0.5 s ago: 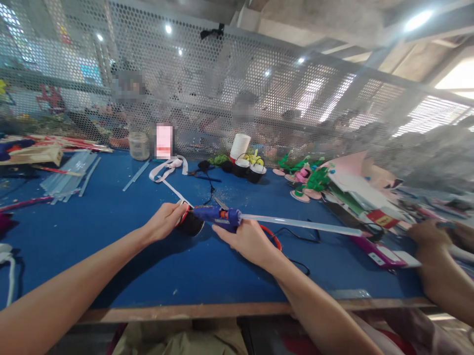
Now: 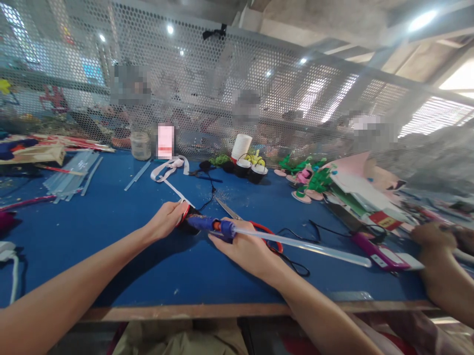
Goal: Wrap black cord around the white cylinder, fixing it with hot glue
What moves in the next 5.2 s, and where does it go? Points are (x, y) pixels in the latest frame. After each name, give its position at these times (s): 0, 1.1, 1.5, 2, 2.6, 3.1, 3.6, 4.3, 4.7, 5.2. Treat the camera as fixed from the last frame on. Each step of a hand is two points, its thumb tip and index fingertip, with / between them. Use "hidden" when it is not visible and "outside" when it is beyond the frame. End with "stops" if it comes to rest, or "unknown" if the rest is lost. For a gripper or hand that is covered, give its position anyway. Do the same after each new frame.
white cylinder wrapped in black cord: (189, 219) (188, 219) (190, 221) (194, 222) (194, 222) (193, 222) (191, 220) (192, 218) (199, 226) (197, 230)
blue hot glue gun: (215, 228) (215, 228) (219, 222) (225, 210) (228, 212) (225, 216) (248, 181) (249, 191) (250, 199) (250, 199)
left hand: (190, 203)/(183, 218) (190, 203)/(187, 219) (190, 204)/(189, 220) (192, 207)/(179, 224) (191, 207)/(178, 223) (191, 205)/(181, 222) (188, 201)/(180, 218) (187, 200)/(177, 217) (194, 214)/(180, 230) (196, 208)/(184, 224)
right hand: (213, 233)/(223, 240) (214, 232)/(221, 239) (215, 230)/(220, 234) (219, 219)/(231, 231) (220, 222)/(233, 234) (219, 226)/(227, 235) (243, 184)/(245, 196) (224, 189)/(228, 202) (197, 194)/(188, 205) (211, 195)/(211, 199)

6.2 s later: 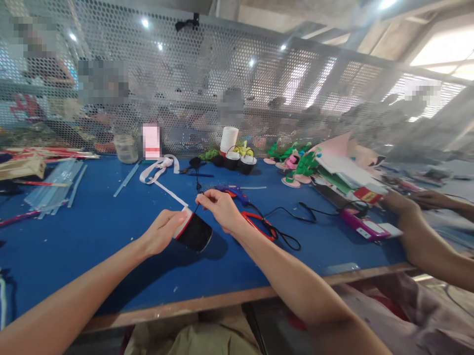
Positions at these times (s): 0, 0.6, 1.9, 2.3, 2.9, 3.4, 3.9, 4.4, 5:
white cylinder wrapped in black cord: (194, 232) (194, 231) (190, 216) (187, 214) (192, 227) (191, 225) (190, 222) (185, 217) (182, 219)
blue hot glue gun: (234, 193) (234, 193) (234, 193) (234, 193) (234, 193) (230, 190) (229, 189) (221, 183) (208, 212)
black cord: (198, 197) (198, 195) (199, 184) (188, 185) stops
left hand: (187, 212)/(176, 231) (186, 213)/(171, 232) (182, 211)/(176, 229) (182, 203)/(184, 216) (195, 214)/(182, 230) (190, 207)/(184, 228) (189, 208)/(191, 228) (178, 204)/(182, 219) (178, 204)/(183, 217)
right hand: (197, 196)/(198, 202) (193, 201)/(194, 208) (194, 205)/(184, 212) (188, 224)/(187, 199) (197, 199)/(180, 200) (219, 176)/(216, 182) (233, 195)/(232, 192) (217, 195)/(216, 197) (209, 222)/(211, 226)

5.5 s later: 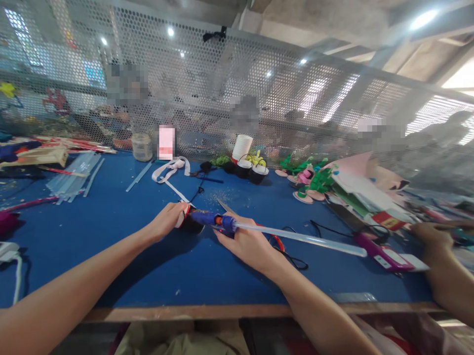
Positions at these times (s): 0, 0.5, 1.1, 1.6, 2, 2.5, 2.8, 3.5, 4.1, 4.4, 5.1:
blue hot glue gun: (216, 222) (218, 224) (219, 224) (216, 229) (218, 225) (225, 217) (225, 218) (228, 216) stops
right hand: (218, 230)/(223, 235) (218, 230)/(224, 234) (219, 231)/(225, 235) (218, 234)/(223, 238) (219, 233)/(223, 237) (223, 226)/(224, 228) (223, 229)/(225, 233) (224, 227)/(231, 236) stops

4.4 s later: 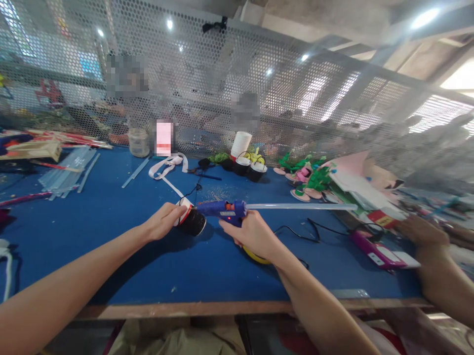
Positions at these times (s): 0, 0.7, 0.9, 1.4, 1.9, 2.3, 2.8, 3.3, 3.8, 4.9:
blue hot glue gun: (226, 211) (225, 213) (223, 215) (219, 220) (211, 230) (218, 221) (222, 209) (222, 203) (240, 187) (251, 197)
black cord: (199, 185) (199, 185) (199, 185) (199, 185) (199, 185) (199, 185) (199, 185) (199, 185) (199, 185) (206, 193)
right hand: (221, 222)/(232, 233) (220, 224)/(229, 234) (220, 224)/(224, 232) (218, 228)/(220, 231) (215, 236)/(218, 240) (218, 229)/(220, 233) (219, 219)/(226, 228) (217, 215)/(221, 223) (238, 187)/(241, 197) (204, 189)/(198, 192)

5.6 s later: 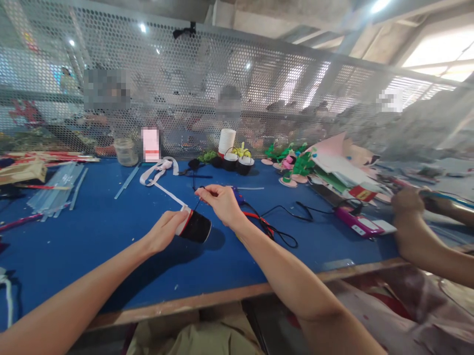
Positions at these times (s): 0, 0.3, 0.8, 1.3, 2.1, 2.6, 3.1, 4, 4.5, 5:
white cylinder wrapped in black cord: (194, 226) (195, 227) (195, 226) (195, 226) (190, 215) (199, 225) (196, 230) (203, 236) (198, 230) (193, 224)
blue hot glue gun: (237, 194) (237, 194) (237, 194) (237, 194) (237, 194) (237, 194) (237, 194) (237, 194) (229, 191) (225, 189)
black cord: (199, 195) (197, 195) (194, 193) (194, 192) (193, 188) (193, 188) (205, 199) (202, 200) (184, 183) (184, 183)
left hand: (188, 210)/(182, 230) (188, 212)/(181, 230) (187, 215)/(176, 232) (187, 216)/(173, 234) (181, 203)/(183, 216) (193, 220)/(191, 235) (194, 213)/(189, 229) (201, 231)/(196, 238) (197, 225)/(199, 229) (189, 222)/(182, 228)
right hand: (198, 190)/(195, 195) (196, 192)/(195, 199) (191, 197)/(191, 205) (188, 203)/(190, 213) (191, 227)/(190, 201) (195, 204)/(190, 214) (205, 194)/(206, 201) (199, 198)/(200, 204) (211, 174)/(213, 185) (232, 195)/(229, 194)

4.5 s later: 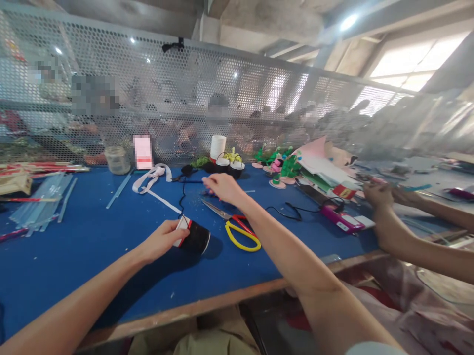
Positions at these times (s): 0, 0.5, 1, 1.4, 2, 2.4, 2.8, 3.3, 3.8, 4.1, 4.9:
white cylinder wrapped in black cord: (193, 236) (188, 230) (186, 228) (184, 227) (181, 227) (183, 228) stops
blue hot glue gun: (221, 195) (219, 195) (212, 190) (209, 199) (210, 208) (212, 211) stops
left hand: (191, 231)/(195, 235) (184, 228)/(177, 235) (181, 226)/(176, 232) (181, 222)/(179, 229) (179, 223)/(177, 229) (180, 225)/(175, 231) (179, 225)/(176, 231) (180, 226)/(178, 232) (179, 229)/(175, 234) stops
right hand: (204, 181)/(207, 191) (225, 200)/(223, 199) (212, 203)/(211, 202) (205, 214)/(202, 207) (204, 219)/(210, 224) (207, 223)/(217, 231) (209, 225)/(218, 232) (210, 226)/(216, 232) (211, 224)/(221, 232) stops

